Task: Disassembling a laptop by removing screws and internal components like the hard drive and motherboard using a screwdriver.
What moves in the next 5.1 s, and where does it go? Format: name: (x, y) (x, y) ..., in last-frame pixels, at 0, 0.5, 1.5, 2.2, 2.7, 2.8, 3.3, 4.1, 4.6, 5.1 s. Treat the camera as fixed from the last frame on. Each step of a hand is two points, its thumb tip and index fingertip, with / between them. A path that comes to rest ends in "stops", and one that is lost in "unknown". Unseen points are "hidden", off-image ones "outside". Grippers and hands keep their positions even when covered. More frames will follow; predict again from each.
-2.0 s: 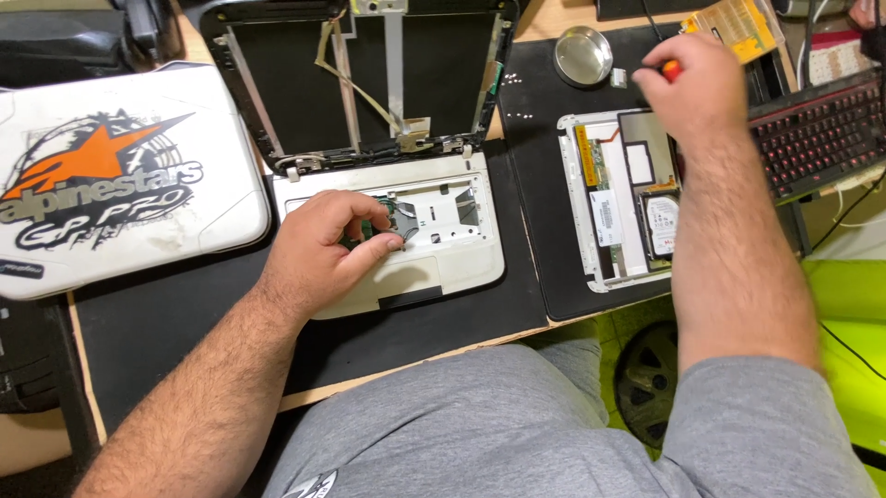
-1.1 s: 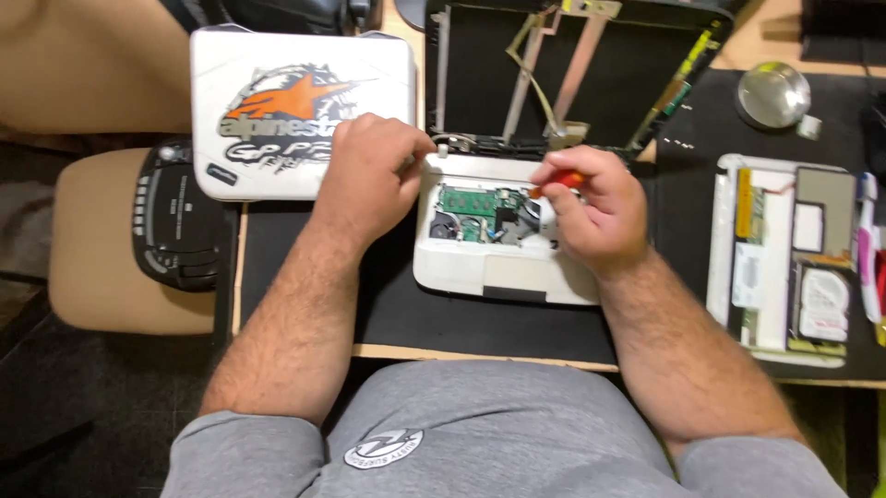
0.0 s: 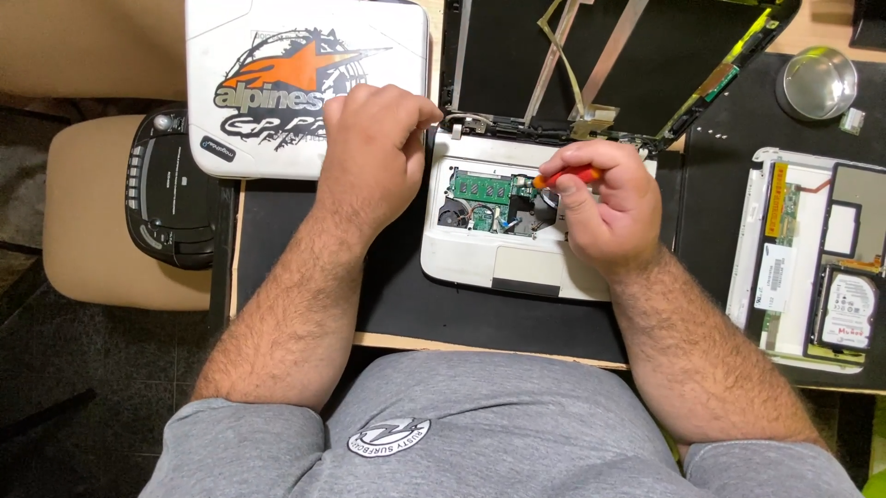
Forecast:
red and orange screwdriver: (565, 177) (573, 190) (727, 216) (671, 246) (667, 241) (666, 239) (660, 251) (662, 239) (667, 244) (680, 245)
left hand: (410, 130)/(434, 125) (448, 172)/(448, 152) (486, 192)/(489, 178) (445, 129)/(444, 95) (452, 136)/(457, 111) (456, 138)/(459, 110) (478, 155)/(489, 136) (498, 166)/(500, 156) (500, 175)/(503, 166) (529, 226)/(534, 214)
right hand: (562, 172)/(560, 161) (562, 191)/(554, 180) (768, 206)/(748, 199) (670, 242)/(663, 233) (641, 253)/(695, 222) (658, 245)/(677, 229) (677, 247)/(665, 248) (687, 236)/(673, 235) (700, 242)/(685, 253) (711, 230)/(678, 236)

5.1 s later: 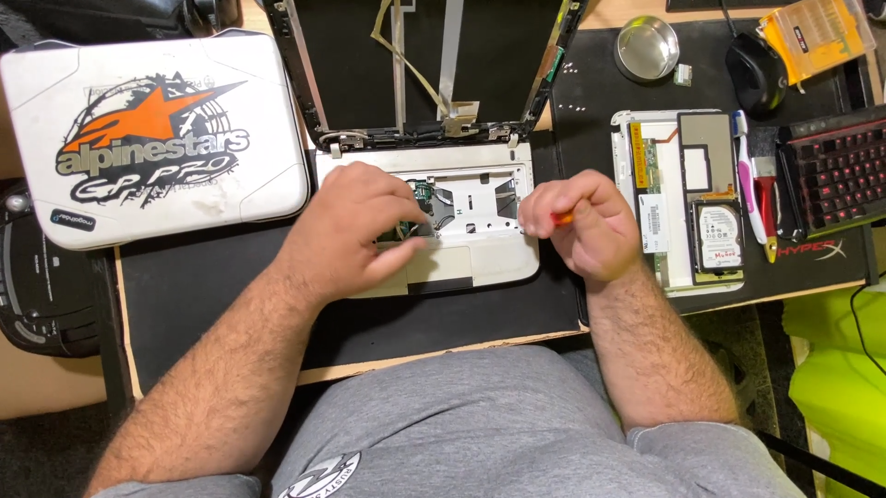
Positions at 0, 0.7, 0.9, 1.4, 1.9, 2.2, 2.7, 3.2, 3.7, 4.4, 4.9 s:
red and orange screwdriver: (558, 220) (560, 221) (553, 226) (556, 229) (551, 224) (552, 224) (554, 221) (553, 221) (552, 231) (442, 193) (449, 224)
left hand: (422, 233)/(424, 221) (422, 236)/(422, 219) (423, 237)/(423, 220) (422, 238)/(422, 218) (423, 241)/(424, 221) (422, 240)/(421, 221) (424, 240)/(423, 220) (425, 240)/(424, 220) (309, 149)/(318, 129) (299, 155)/(299, 129) (315, 152)/(305, 117)
right hand: (579, 202)/(555, 212) (572, 229)/(562, 202) (570, 225)/(541, 230) (575, 229)/(553, 226) (565, 222)/(548, 221) (571, 211)/(544, 214) (567, 200)/(543, 214) (560, 198)/(543, 208) (606, 202)/(542, 212) (457, 200)/(452, 184) (446, 232)/(431, 221)

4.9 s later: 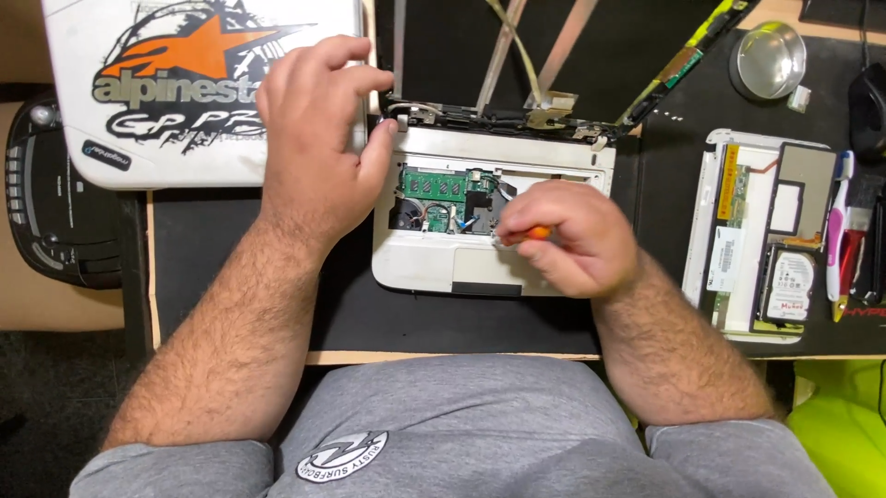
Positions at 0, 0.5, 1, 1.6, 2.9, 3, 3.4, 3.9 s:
red and orange screwdriver: (526, 235) (522, 245) (528, 249) (524, 257) (520, 246) (516, 247) (533, 240) (532, 251)
left hand: (389, 126)/(387, 85) (446, 195)/(463, 187) (508, 248)/(490, 229) (523, 262)/(514, 258) (527, 249)/(503, 233) (535, 266)/(517, 242) (532, 245)/(511, 228) (525, 253)/(502, 244)
right hand: (520, 244)/(506, 228) (516, 255)/(492, 237) (512, 260)/(494, 244) (533, 254)/(508, 259) (515, 258)/(523, 237) (525, 251)/(518, 242) (507, 253)/(513, 235) (530, 269)/(522, 243)

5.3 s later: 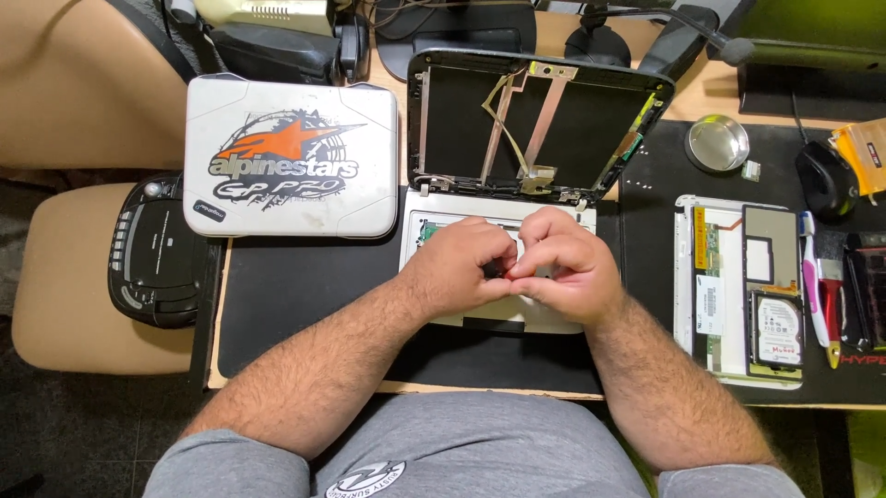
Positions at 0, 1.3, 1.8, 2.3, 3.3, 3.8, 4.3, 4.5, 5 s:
left hand: (521, 287)/(502, 271) (515, 281)/(498, 271) (516, 281)/(499, 272) (518, 284)/(504, 281) (467, 216)/(474, 213) (477, 258)/(480, 251) (478, 260)/(480, 253) (479, 262)/(479, 256) (482, 272)/(481, 263)
right hand: (510, 286)/(517, 274) (508, 289)/(515, 272) (511, 286)/(510, 257) (521, 278)/(508, 269) (525, 265)/(506, 247) (514, 264)/(502, 249) (510, 267)/(495, 258) (512, 268)/(497, 261) (509, 270)/(494, 266)

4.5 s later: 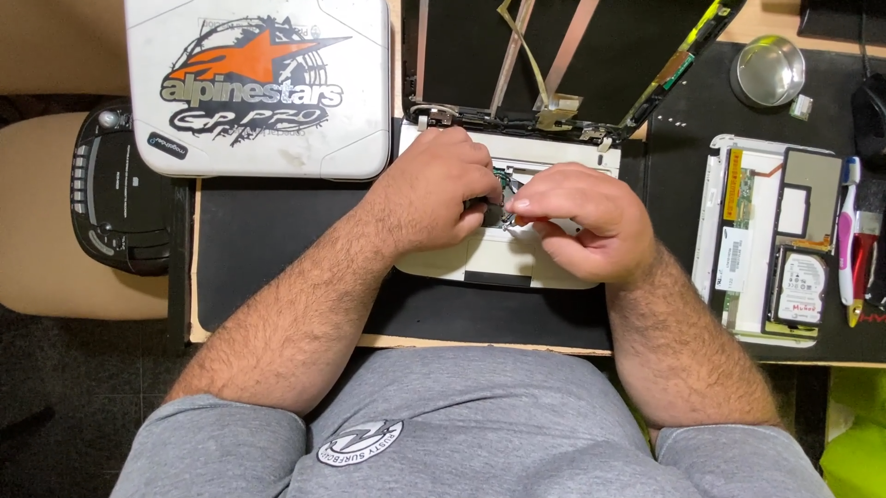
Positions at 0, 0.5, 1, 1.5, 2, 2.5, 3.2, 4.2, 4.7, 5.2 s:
left hand: (485, 210)/(486, 202) (488, 221)/(488, 211) (487, 225)/(483, 221) (489, 226)/(487, 220) (500, 228)/(485, 219) (512, 239)/(512, 220) (510, 242)/(504, 219) (481, 181)/(495, 176) (477, 176)/(491, 175) (453, 154)/(474, 158)
right hand: (526, 219)/(510, 211) (522, 221)/(505, 217) (522, 220)/(505, 218) (521, 225)/(503, 224) (522, 231)/(498, 227) (512, 240)/(517, 228) (525, 230)/(517, 218) (536, 225)/(519, 221) (538, 225)/(511, 215) (528, 225)/(510, 202)

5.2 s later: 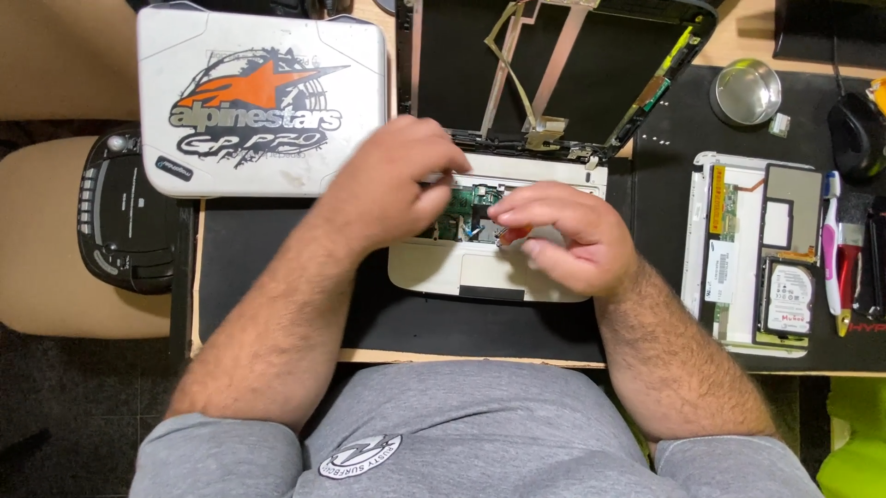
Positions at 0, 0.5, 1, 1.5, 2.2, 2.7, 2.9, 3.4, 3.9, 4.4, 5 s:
red and orange screwdriver: (515, 235) (539, 210) (602, 169) (670, 153) (654, 149) (646, 171) (634, 173) (629, 175) (618, 179) stops
left hand: (445, 174)/(466, 177) (389, 158)/(410, 150) (374, 147)/(383, 132) (386, 170)/(396, 148) (389, 141)/(386, 98) (391, 136)/(389, 111) (385, 138)/(381, 122) (387, 137)/(384, 112) (398, 148)/(394, 88) (522, 211)/(540, 163) (613, 197)/(617, 184)
right hand: (518, 240)/(500, 218) (550, 215)/(543, 194) (626, 177)/(642, 158) (696, 147)/(719, 132) (683, 132)/(700, 103) (655, 164)/(663, 152) (635, 166)/(644, 152) (626, 167)/(634, 156) (635, 170)/(620, 156) (625, 173)/(635, 170) (629, 182)/(626, 176)

